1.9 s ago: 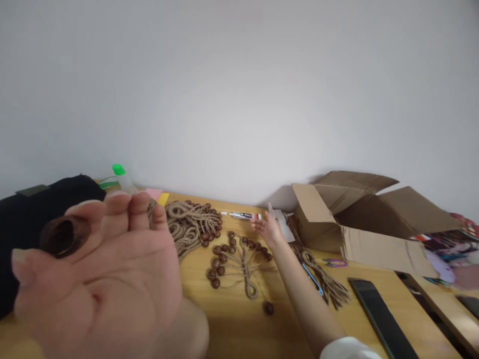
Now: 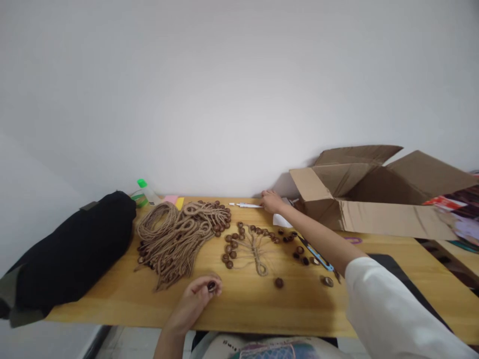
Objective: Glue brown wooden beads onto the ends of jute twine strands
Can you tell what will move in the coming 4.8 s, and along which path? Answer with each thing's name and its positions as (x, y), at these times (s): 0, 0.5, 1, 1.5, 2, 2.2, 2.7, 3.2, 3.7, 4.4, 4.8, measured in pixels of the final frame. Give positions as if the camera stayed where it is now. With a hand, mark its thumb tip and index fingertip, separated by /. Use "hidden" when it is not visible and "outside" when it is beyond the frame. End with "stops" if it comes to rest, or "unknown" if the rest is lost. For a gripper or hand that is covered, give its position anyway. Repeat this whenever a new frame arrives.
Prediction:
brown hollow wooden bead: (212, 287) (213, 284) (212, 284) (212, 283) (212, 282) (212, 281) (212, 279) (220, 279) (274, 277) (291, 272) (296, 272)
left hand: (208, 290)/(215, 284) (209, 287)/(215, 280) (209, 288)/(215, 280) (208, 287)/(215, 279) (208, 285)/(214, 278) (209, 284)/(214, 278) (208, 283)/(214, 276) (220, 283)/(224, 273) (277, 290)/(278, 276) (297, 279)/(292, 269) (297, 277)/(294, 269)
right hand: (260, 208)/(261, 203) (260, 207)/(261, 203) (259, 207)/(260, 202) (260, 207)/(261, 203) (260, 208)/(260, 203) (261, 209)/(261, 205) (261, 212)/(262, 206) (260, 216)/(256, 205) (282, 282)/(276, 262) (295, 277)/(290, 263) (297, 277)/(294, 264)

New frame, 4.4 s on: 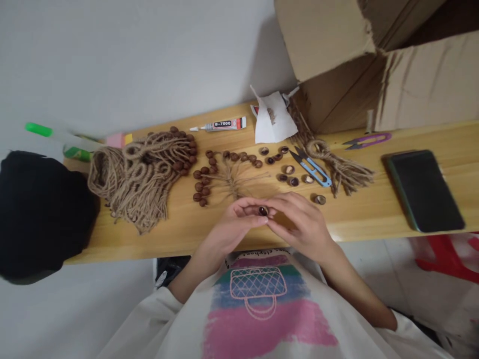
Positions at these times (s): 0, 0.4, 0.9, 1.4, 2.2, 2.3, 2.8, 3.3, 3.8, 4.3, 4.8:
brown hollow wooden bead: (263, 211) (268, 214) (271, 212) (270, 211) (285, 198) (281, 198) (275, 197) (239, 217) (268, 194) (271, 187) (273, 185)
left hand: (270, 220)/(267, 206) (269, 221)/(269, 206) (268, 218)/(266, 205) (268, 216)/(264, 206) (235, 211)/(238, 205) (237, 211)/(239, 204) (234, 214)/(234, 208) (219, 221)/(221, 211) (221, 208)/(224, 201) (235, 200)/(241, 198) (254, 192)/(254, 192)
right hand: (268, 217)/(260, 204) (270, 218)/(265, 207) (269, 221)/(270, 201) (268, 219)/(268, 203) (283, 204)/(283, 196) (280, 203)/(280, 196) (274, 200)/(275, 194) (240, 223)/(238, 214) (267, 198)/(268, 190) (270, 192)/(270, 185) (272, 189)/(272, 183)

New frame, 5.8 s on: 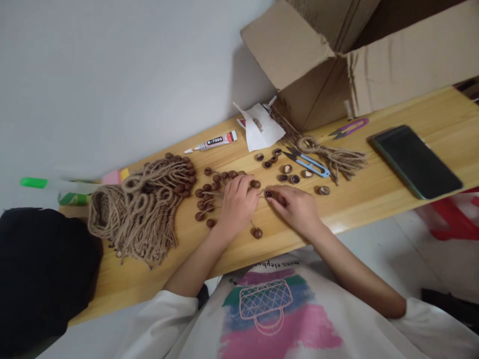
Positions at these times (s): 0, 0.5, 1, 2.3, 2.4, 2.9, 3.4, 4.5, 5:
left hand: (258, 193)/(257, 195) (255, 191)/(255, 194) (252, 193)/(254, 195) (258, 197)/(262, 199) stops

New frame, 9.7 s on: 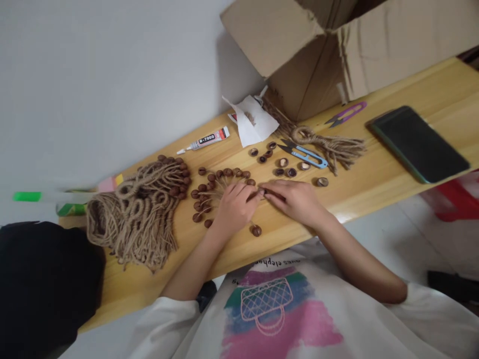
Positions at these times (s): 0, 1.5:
right hand: (267, 194)/(260, 188) (179, 321)/(188, 316)

